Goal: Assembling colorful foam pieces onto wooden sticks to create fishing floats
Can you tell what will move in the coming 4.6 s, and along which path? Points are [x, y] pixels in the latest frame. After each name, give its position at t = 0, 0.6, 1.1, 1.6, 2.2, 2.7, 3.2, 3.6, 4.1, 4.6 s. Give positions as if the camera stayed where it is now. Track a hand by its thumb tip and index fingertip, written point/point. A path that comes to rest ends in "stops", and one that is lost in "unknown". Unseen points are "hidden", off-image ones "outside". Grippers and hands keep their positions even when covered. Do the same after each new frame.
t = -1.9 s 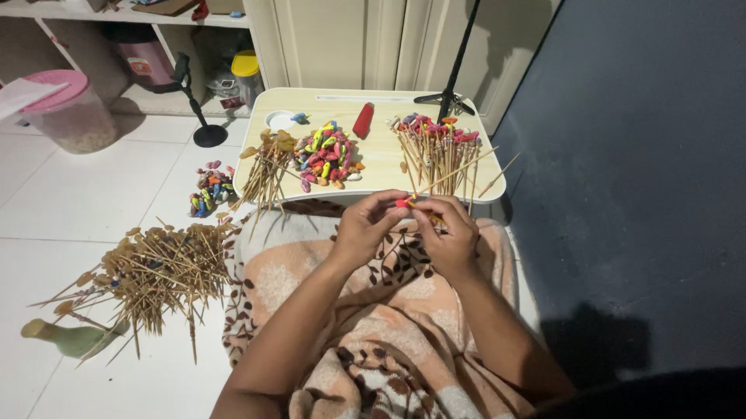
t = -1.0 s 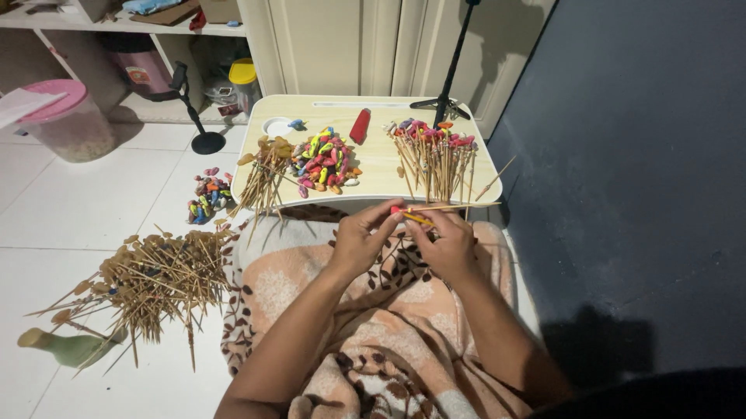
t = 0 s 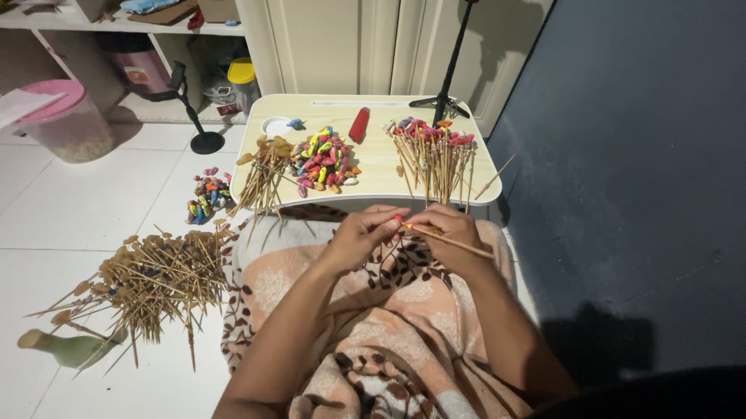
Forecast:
wooden stick with blue foam head: [443, 239] [405, 236] [422, 255] [446, 235] [445, 235] [449, 234] [446, 243] [427, 246] [408, 220] [439, 230]
left hand: [396, 223]/[404, 207] [391, 228]/[402, 218] [394, 231]/[403, 216] [399, 227]/[401, 212] [402, 218]/[405, 207] [407, 218]/[411, 204] [412, 228]/[413, 207] [417, 231]/[421, 209] [402, 222]/[408, 210] [411, 220]/[401, 208]
right hand: [411, 224]/[409, 225] [410, 229]/[415, 231] [410, 234]/[406, 226] [410, 231]/[412, 220] [408, 225]/[412, 217] [408, 225]/[407, 216] [408, 225]/[409, 210] [416, 222]/[417, 213] [425, 213]/[415, 220] [405, 221]/[406, 201]

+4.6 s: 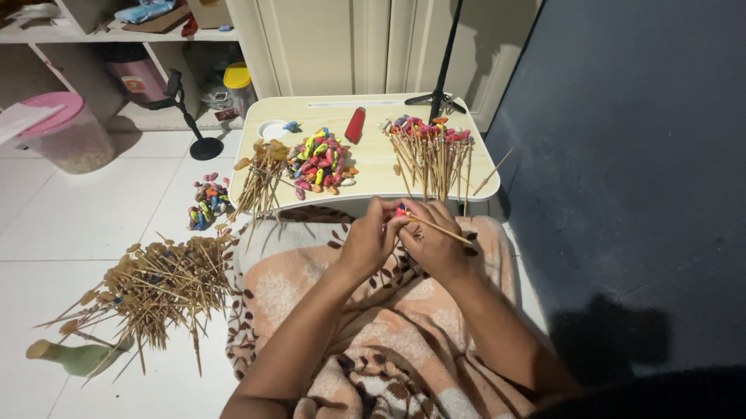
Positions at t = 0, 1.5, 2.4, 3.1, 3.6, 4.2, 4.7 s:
wooden stick with blue foam head: [436, 227] [402, 221] [398, 225] [381, 191] [261, 153] stops
pink rubbery float cover: [400, 213] [410, 221] [414, 228] [444, 189] [435, 191] [429, 197] [409, 214]
small yellow-orange tool: hidden [431, 221] [431, 214] [464, 188] [455, 191] [450, 195] [435, 213]
left hand: [407, 218]/[397, 206] [406, 227]/[408, 196] [417, 241]/[416, 221] [361, 217]/[368, 207] [258, 182]/[263, 178] [273, 169]/[268, 163] [405, 219]/[402, 210]
right hand: [401, 219]/[401, 199] [412, 225]/[402, 211] [413, 227]/[415, 221] [444, 191]/[446, 187] [436, 194]/[439, 191] [431, 198]/[432, 195] [413, 217]/[416, 209]

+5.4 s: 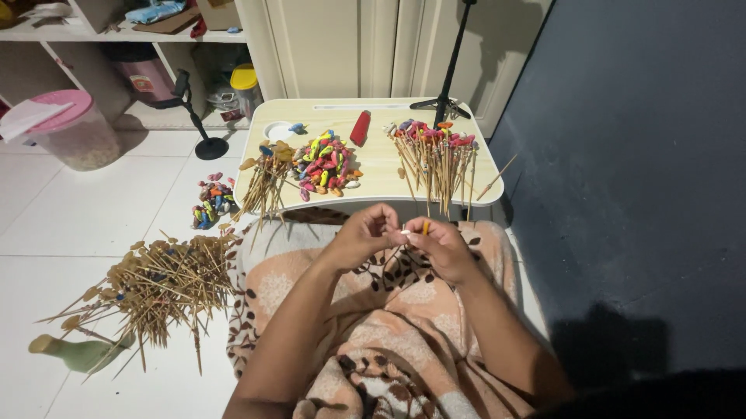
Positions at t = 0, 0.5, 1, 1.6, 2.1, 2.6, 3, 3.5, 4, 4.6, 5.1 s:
pink rubbery float cover: [406, 233] [409, 229] [410, 218] [417, 225] [416, 223] stops
small yellow-orange tool: [425, 228] [440, 226] [440, 232] hidden hidden hidden hidden [455, 225] [445, 224] stops
left hand: [407, 239]/[398, 225] [405, 226]/[403, 219] [404, 224]/[406, 213] [407, 231]/[412, 222] [406, 229]/[406, 218] [405, 223]/[405, 216] [407, 226]/[407, 218] [405, 222]/[403, 212] [413, 228]/[413, 215] stops
right hand: [411, 233]/[404, 228] [421, 224]/[410, 230] [412, 228]/[412, 219] [405, 235]/[406, 214] [406, 236]/[410, 204] [415, 222]/[412, 212] [409, 228]/[411, 210] [419, 221]/[420, 210] [416, 224]/[417, 196] [417, 224]/[419, 214] [412, 224]/[408, 212]

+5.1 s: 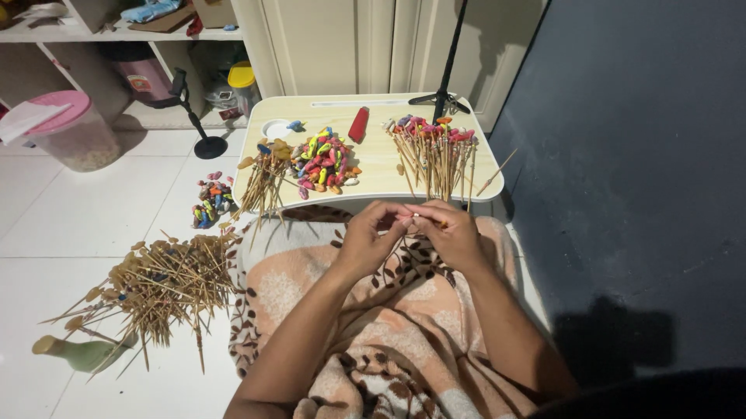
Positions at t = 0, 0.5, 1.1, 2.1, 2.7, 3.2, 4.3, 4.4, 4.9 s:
right hand: [412, 221]/[408, 209] [417, 225]/[420, 216] [416, 226]/[420, 219] [421, 218]/[423, 211] [423, 212]/[423, 207] [423, 212]/[421, 204] stops

